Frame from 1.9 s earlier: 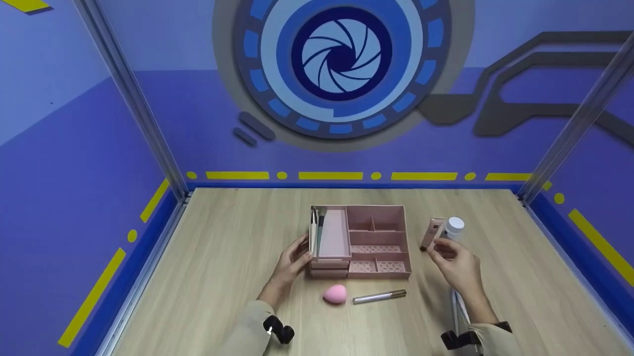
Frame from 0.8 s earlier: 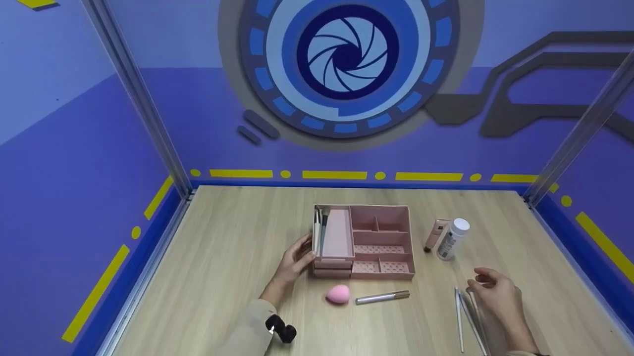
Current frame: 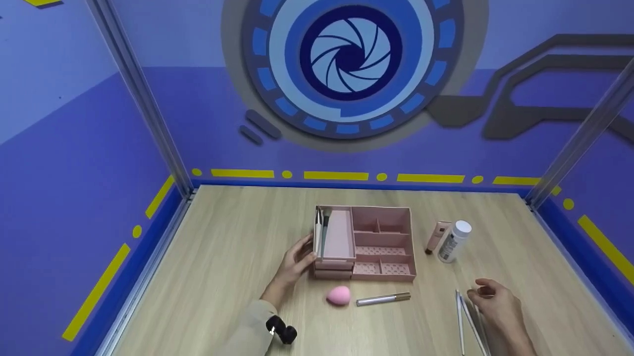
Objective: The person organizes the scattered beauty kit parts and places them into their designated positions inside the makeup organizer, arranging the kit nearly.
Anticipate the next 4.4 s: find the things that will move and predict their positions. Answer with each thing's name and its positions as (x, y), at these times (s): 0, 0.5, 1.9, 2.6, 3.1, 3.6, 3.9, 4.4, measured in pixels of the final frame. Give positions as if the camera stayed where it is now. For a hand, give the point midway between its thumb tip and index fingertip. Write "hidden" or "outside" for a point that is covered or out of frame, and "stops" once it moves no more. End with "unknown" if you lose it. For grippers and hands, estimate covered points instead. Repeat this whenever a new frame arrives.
pale pink makeup brush with brown bristles: (481, 324) (480, 324) (477, 319) (459, 309) (445, 305) (424, 293) (414, 285) (400, 267)
right hand: (475, 289) (477, 298) (475, 294) (456, 284) (440, 278) (420, 265) (412, 259) (400, 242)

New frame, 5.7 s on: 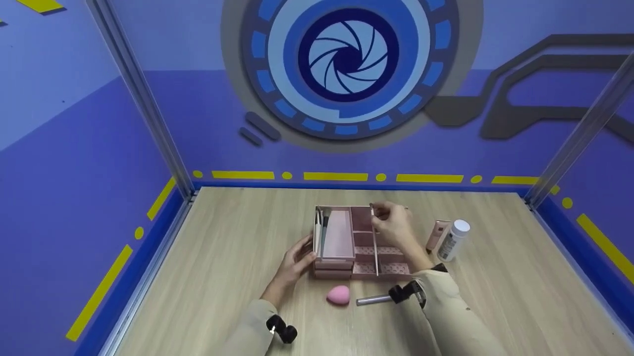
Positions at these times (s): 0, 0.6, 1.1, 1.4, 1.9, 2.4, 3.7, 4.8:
pale pink makeup brush with brown bristles: (374, 239) (362, 235) (357, 233) (354, 234) (351, 235) (338, 241) stops
right hand: (376, 216) (365, 212) (359, 210) (356, 211) (353, 212) (354, 215) (371, 221) (397, 231)

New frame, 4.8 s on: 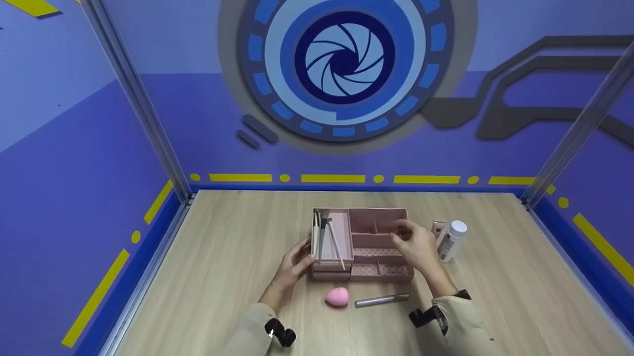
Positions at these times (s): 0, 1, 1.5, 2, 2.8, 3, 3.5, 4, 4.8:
right hand: (395, 233) (424, 251) (439, 260) (453, 268) (462, 278) (465, 281) (469, 289) (470, 299) (468, 303)

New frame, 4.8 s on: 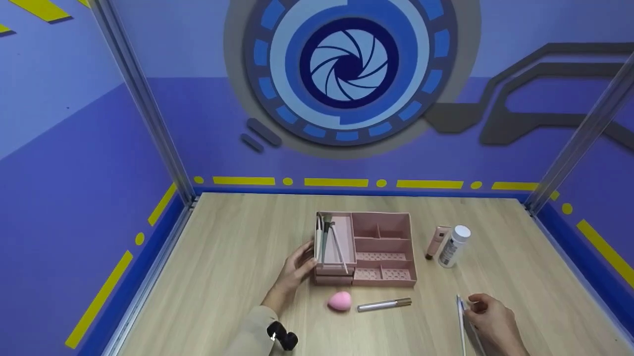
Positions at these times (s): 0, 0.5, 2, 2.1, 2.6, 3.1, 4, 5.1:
thin silver-lilac makeup brush: (474, 330) (477, 332) (460, 317) (459, 315) (442, 303) (426, 289) (395, 263) (366, 244)
right hand: (471, 309) (473, 314) (456, 294) (454, 292) (437, 279) (421, 266) (393, 243) (364, 223)

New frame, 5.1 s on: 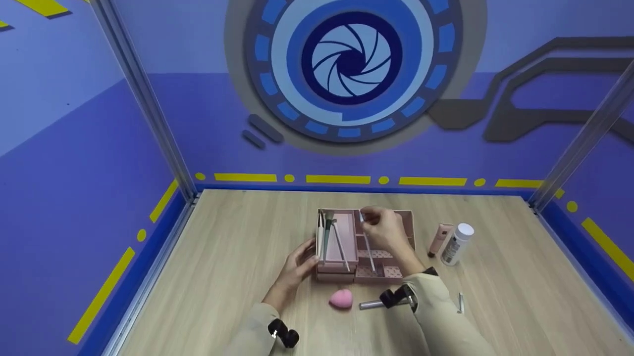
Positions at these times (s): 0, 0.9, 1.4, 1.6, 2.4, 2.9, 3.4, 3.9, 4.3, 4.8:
thin silver-lilac makeup brush: (368, 242) (355, 236) stops
right hand: (366, 221) (354, 215) (354, 214) (354, 213) (361, 212) (367, 212) (379, 217) (392, 227) (403, 236) (419, 249)

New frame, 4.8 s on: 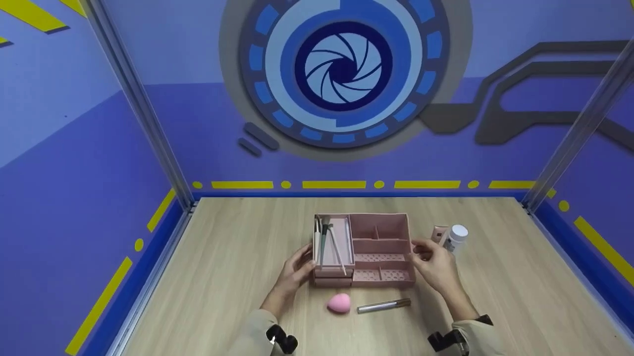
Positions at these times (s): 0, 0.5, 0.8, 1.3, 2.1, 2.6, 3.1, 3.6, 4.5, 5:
thin white makeup brush: (450, 310) (450, 310) (450, 310) (450, 310) (450, 310) (450, 310) (455, 325) (457, 324) (441, 314) (428, 301)
right hand: (414, 252) (426, 259) (432, 263) (446, 279) (460, 291) (459, 297) (462, 307) (462, 308) (448, 293) (436, 283)

